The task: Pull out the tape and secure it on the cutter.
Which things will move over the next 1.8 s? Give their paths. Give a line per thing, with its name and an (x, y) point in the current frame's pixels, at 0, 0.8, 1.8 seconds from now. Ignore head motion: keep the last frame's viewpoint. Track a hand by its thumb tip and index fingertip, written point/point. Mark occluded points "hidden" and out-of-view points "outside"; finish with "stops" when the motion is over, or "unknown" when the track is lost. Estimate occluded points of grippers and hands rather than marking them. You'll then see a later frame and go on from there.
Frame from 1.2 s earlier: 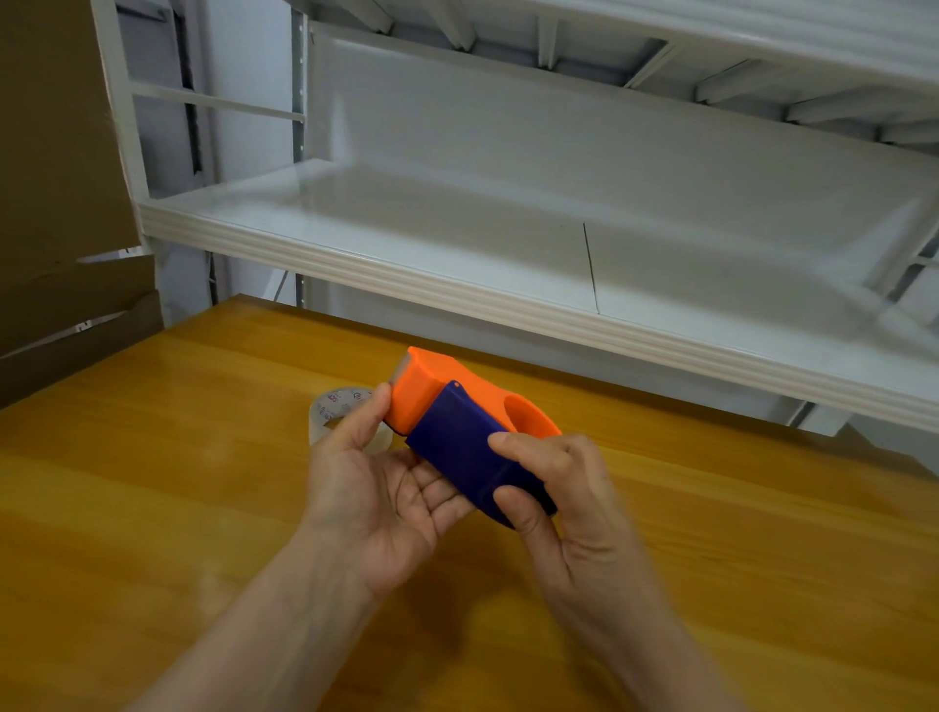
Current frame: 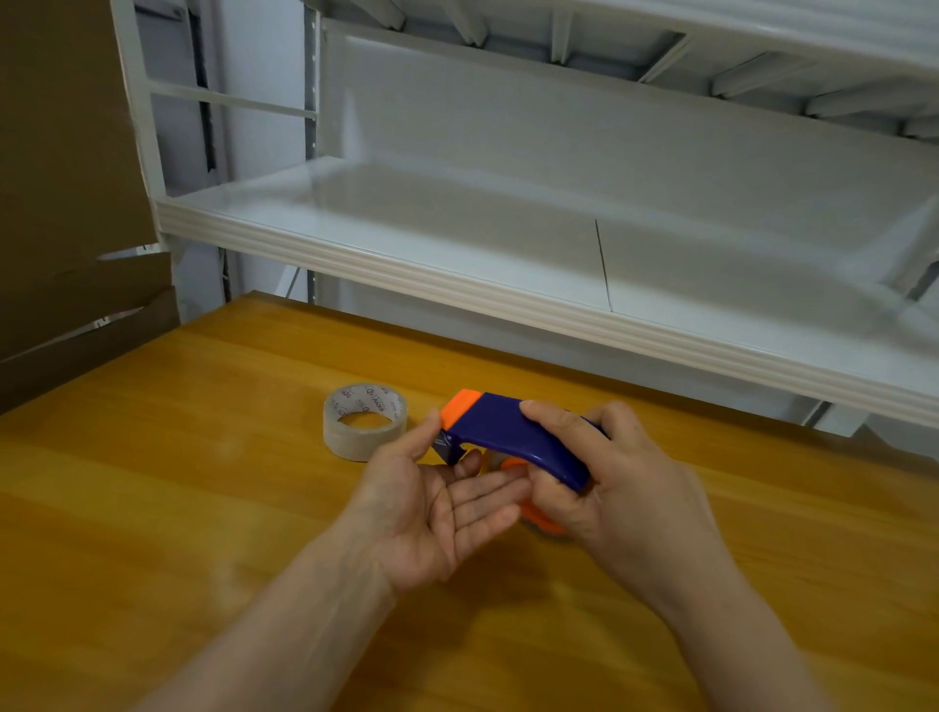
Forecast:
orange and blue tape dispenser: (516, 452) (528, 477) (530, 487)
left hand: (446, 403)/(502, 468) (381, 417)/(382, 445) (395, 422)/(395, 446)

